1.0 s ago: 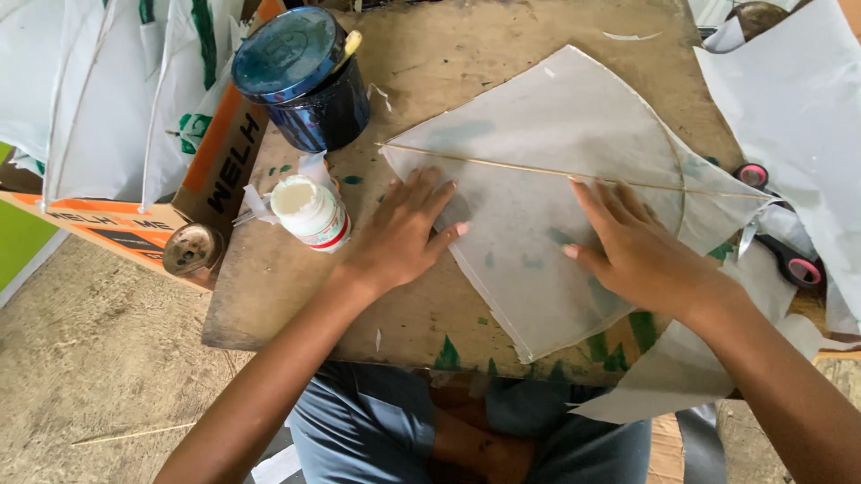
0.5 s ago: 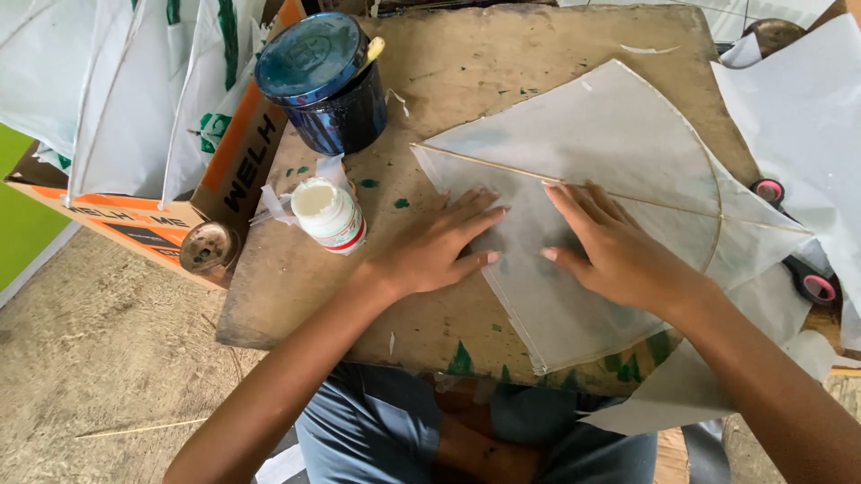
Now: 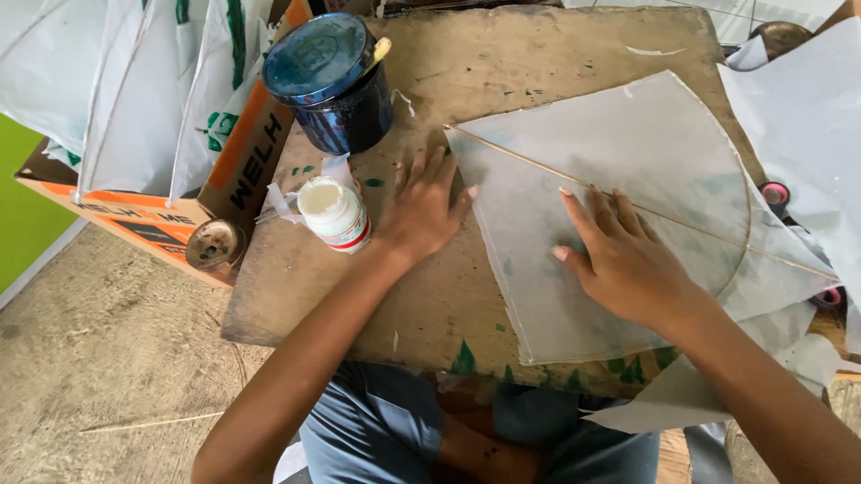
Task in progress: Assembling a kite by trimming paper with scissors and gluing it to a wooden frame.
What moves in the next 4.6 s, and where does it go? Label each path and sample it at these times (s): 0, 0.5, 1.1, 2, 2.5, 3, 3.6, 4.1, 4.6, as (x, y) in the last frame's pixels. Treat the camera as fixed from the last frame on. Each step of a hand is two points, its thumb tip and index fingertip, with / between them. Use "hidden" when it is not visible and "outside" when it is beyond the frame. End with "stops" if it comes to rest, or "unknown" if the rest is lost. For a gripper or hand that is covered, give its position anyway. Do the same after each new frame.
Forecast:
small white glue jar with red label: (334, 214) (334, 214) (334, 214) (334, 214) (334, 214) (334, 214) (349, 210) (425, 164) (431, 169)
left hand: (472, 192)/(454, 157) (454, 149)/(438, 113) (453, 153)/(436, 113) (461, 141)/(451, 99) (459, 143)/(454, 101) (368, 138)/(380, 109) (320, 150)/(363, 140) (415, 148)/(439, 108) (410, 141)/(435, 117)
right hand: (561, 251)/(565, 193) (563, 253)/(569, 195) (568, 256)/(574, 197) (497, 229)/(480, 179) (499, 229)/(484, 184) (432, 199)/(411, 157) (376, 231)/(373, 208) (445, 214)/(436, 198) (452, 222)/(433, 200)

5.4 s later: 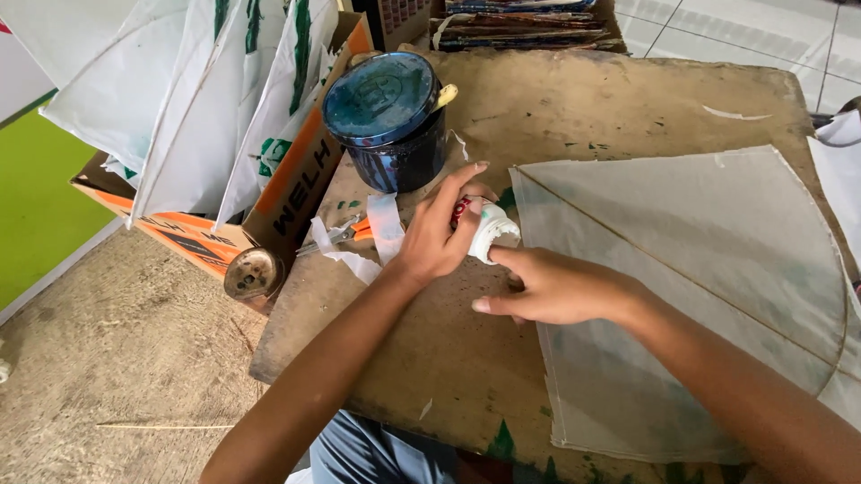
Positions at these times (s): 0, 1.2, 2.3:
small white glue jar with red label: (486, 227) (481, 230) (448, 210)
left hand: (471, 201)/(486, 166) (474, 202)/(482, 170) (441, 220)/(447, 168)
right hand: (487, 303)/(487, 273) (504, 297)/(481, 249) (558, 211)/(544, 172)

